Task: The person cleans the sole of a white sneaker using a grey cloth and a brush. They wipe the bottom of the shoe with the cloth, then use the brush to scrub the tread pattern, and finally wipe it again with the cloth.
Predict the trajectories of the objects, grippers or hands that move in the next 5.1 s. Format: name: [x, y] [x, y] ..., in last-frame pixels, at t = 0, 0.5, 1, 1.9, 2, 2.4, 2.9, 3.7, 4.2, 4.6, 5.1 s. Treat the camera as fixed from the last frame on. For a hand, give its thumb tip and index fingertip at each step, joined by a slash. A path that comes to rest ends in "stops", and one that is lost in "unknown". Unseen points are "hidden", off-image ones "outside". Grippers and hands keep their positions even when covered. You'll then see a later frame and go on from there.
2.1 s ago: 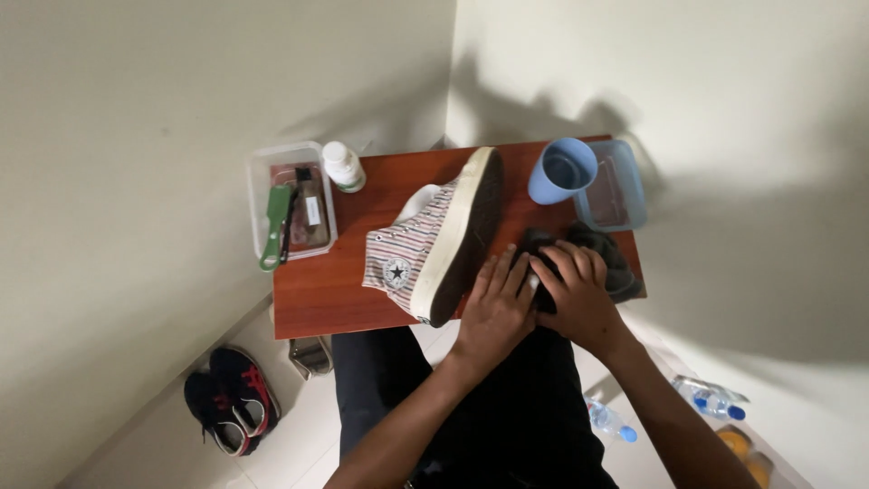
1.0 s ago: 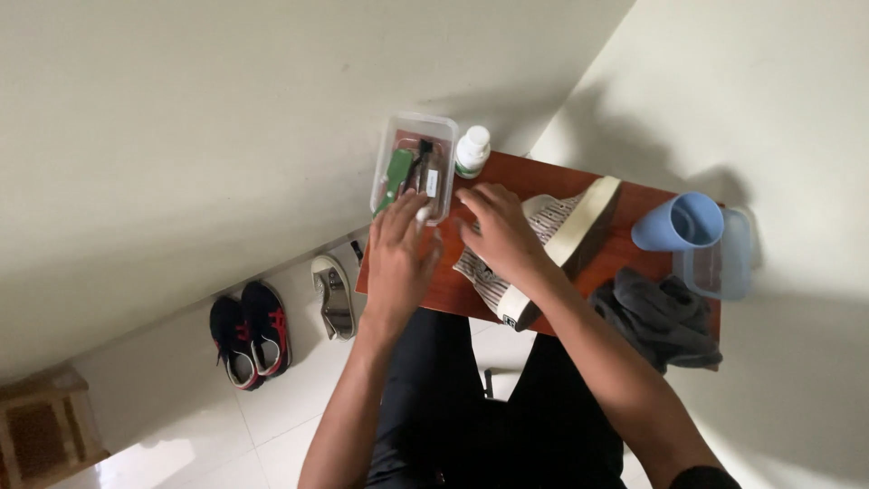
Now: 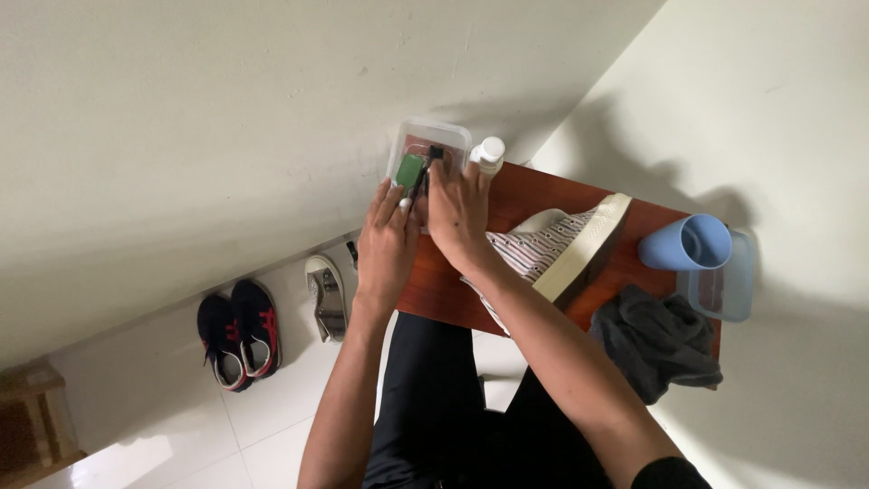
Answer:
dark wooden scrub brush: [445, 167] [441, 178] [476, 204] [817, 298] [803, 295] [723, 272] [778, 276] [586, 293] [567, 265] [567, 275] [561, 283]
left hand: [412, 211]/[410, 197] [408, 211]/[405, 192] [443, 227]/[445, 203] [773, 339]/[775, 300] [775, 338]/[782, 303] [727, 346]/[730, 325] [734, 358]/[739, 334] [568, 333]/[572, 300] [550, 319]/[538, 270] [547, 320]/[534, 267] [543, 313]/[529, 258]
right hand: [428, 195]/[437, 172] [440, 190]/[459, 162] [478, 219]/[483, 190] [834, 311]/[839, 282] [826, 306]/[824, 290] [713, 276]/[737, 274] [789, 286]/[796, 279] [589, 310]/[609, 280] [573, 282]/[581, 249] [570, 291]/[577, 252] [564, 301]/[574, 260]

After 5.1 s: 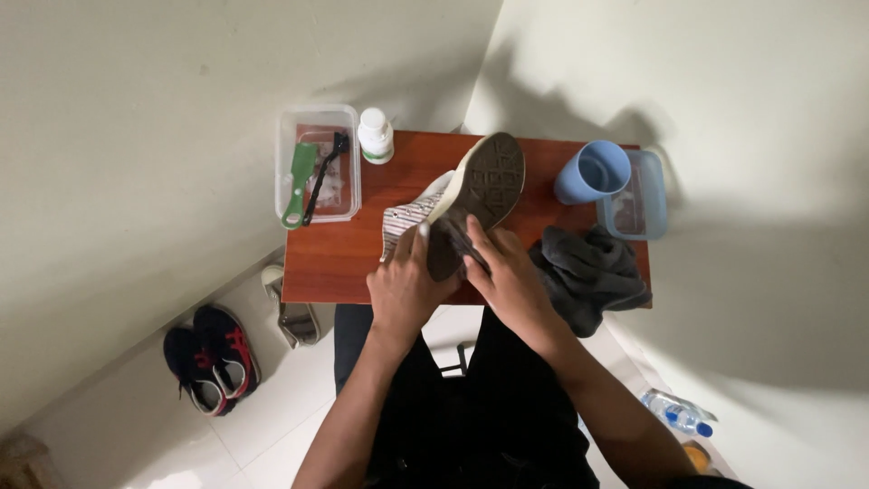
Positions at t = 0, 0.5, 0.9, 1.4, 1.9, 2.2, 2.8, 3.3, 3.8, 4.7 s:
dark wooden scrub brush: [462, 240] [452, 220] [451, 212] [470, 235] [467, 239] [444, 206] [455, 200] [460, 223] [468, 240] [454, 234]
right hand: [467, 258]/[467, 216] [453, 235]/[456, 196] [453, 227]/[455, 188] [474, 253]/[474, 209] [481, 261]/[481, 220] [444, 222]/[444, 182] [457, 211]/[458, 172] [463, 233]/[464, 193] [481, 261]/[481, 216] [458, 246]/[458, 205]

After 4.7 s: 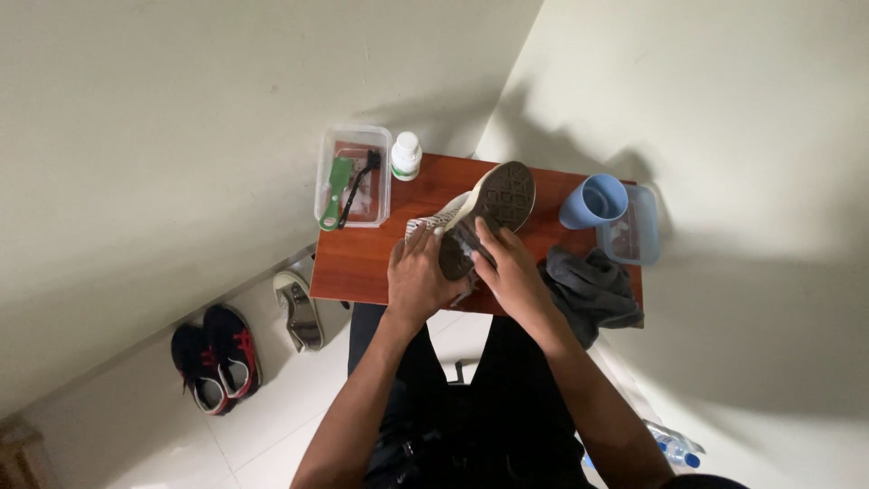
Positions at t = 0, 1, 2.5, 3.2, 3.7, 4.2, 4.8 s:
striped white high-top sneaker: [479, 212] [480, 210] [483, 219] [490, 234] stops
dark wooden scrub brush: [471, 243] [468, 227] [470, 235] [488, 250] [488, 261] [482, 252] [477, 260]
left hand: [468, 282]/[441, 231] [474, 283]/[448, 230] [474, 286]/[443, 233] [476, 298]/[449, 244] [476, 299]/[450, 247] stops
right hand: [474, 253]/[476, 218] [470, 242]/[471, 207] [471, 251]/[472, 213] [485, 265]/[495, 230] [487, 273]/[498, 238] [481, 267]/[489, 230] [474, 275]/[481, 237]

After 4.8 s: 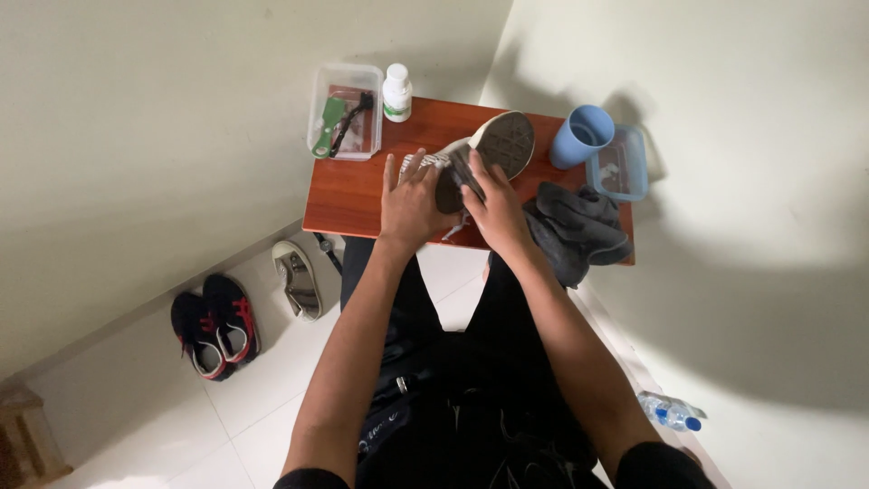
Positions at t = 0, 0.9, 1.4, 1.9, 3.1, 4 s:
dark wooden scrub brush: [466, 173] [480, 188] [478, 196] [468, 176] [472, 166] [475, 187]
right hand: [463, 188]/[470, 149] [482, 204]/[495, 170] [481, 216]/[492, 180] [466, 192]/[475, 154] [469, 179]/[480, 143] [474, 198]/[485, 163]

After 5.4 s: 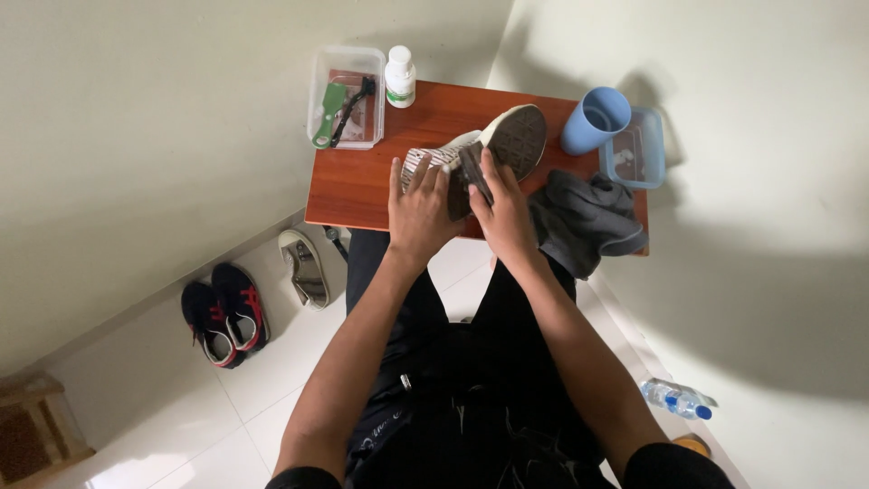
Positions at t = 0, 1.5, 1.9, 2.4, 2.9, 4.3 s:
dark wooden scrub brush: [474, 174] [489, 199] [478, 169] [478, 179] [480, 196] [479, 196]
right hand: [473, 186]/[484, 147] [494, 224]/[509, 188] [477, 182]/[489, 146] [478, 194]/[489, 156] [477, 213]/[490, 173] [478, 211]/[491, 175]

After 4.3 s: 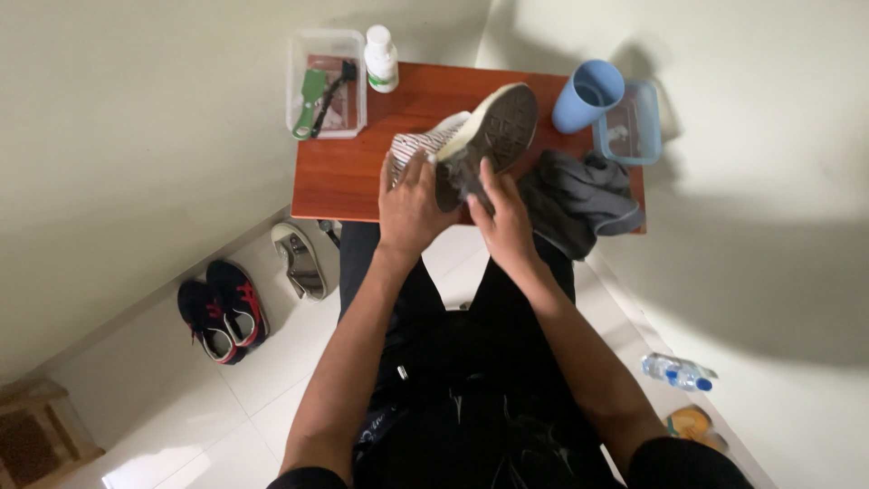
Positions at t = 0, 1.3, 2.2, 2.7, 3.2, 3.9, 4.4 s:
dark wooden scrub brush: [468, 182] [473, 177] [475, 186] [467, 183] [463, 162] [470, 190] [473, 186]
right hand: [468, 198]/[481, 159] [479, 197]/[493, 157] [477, 205]/[491, 166] [467, 201]/[475, 160] [462, 181]/[468, 138] [471, 210]/[479, 169] [477, 209]/[486, 167]

